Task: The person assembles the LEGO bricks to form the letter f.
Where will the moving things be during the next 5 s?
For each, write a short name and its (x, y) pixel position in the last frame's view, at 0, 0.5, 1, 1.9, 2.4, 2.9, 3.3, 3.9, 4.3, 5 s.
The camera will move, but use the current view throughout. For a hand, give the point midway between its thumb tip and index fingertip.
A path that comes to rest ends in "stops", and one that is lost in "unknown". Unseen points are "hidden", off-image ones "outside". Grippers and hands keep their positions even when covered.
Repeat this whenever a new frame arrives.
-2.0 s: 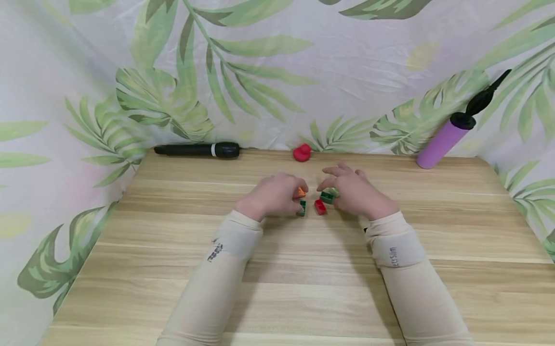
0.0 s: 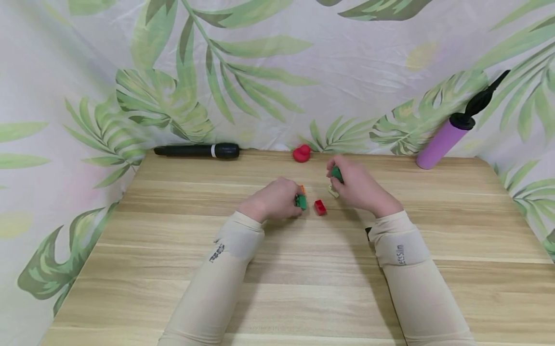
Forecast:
small green LEGO brick: (336, 174) (338, 174) (338, 173) (326, 173) (323, 188) (317, 196) (312, 200) stops
right hand: (319, 174) (318, 175) (322, 174) (310, 173) (313, 190) (306, 197) (302, 204) (300, 205) stops

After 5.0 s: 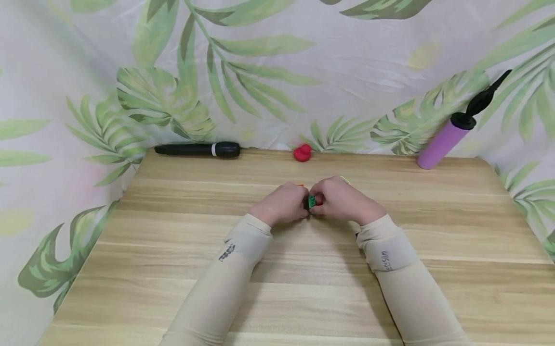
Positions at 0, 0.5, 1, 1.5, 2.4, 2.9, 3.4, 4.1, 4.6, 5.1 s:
orange LEGO plate: (301, 185) (301, 185) (297, 191) (293, 185) (296, 189) (314, 183) (317, 191) (317, 195) stops
left hand: (294, 210) (275, 189) (273, 192) (275, 187) (282, 186) (298, 182) (299, 189) (298, 192) stops
right hand: (302, 208) (300, 204) (300, 203) (301, 204) (299, 203) (303, 188) (306, 195) (306, 199) stops

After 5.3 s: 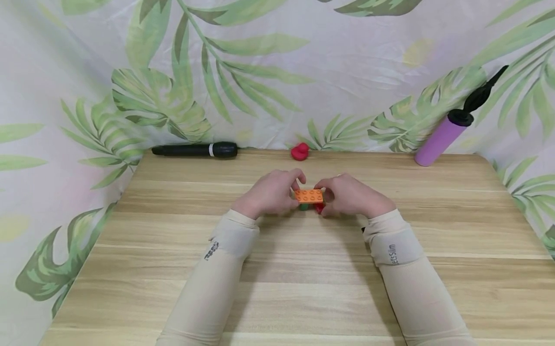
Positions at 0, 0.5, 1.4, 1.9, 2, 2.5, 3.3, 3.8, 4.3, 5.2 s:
small red LEGO brick: (319, 207) (332, 182) (322, 178) (313, 188) (312, 189) (312, 190) (310, 189) (312, 191) stops
light green LEGO plate: (336, 180) (336, 180) (336, 180) (336, 180) (336, 180) (336, 180) (336, 180) (336, 180) (336, 180) (334, 166)
right hand: (307, 203) (321, 188) (307, 180) (302, 192) stops

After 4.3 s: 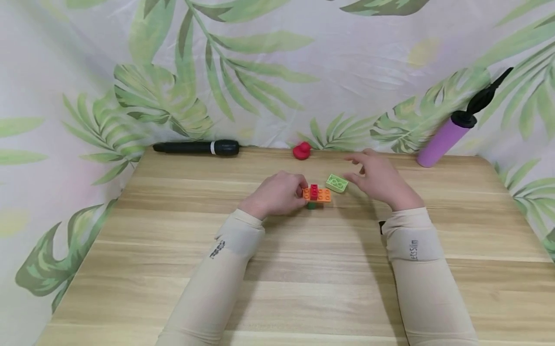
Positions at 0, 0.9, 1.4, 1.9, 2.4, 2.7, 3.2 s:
light green LEGO plate: (336, 183) (337, 166) (339, 165) (327, 177) (324, 182) stops

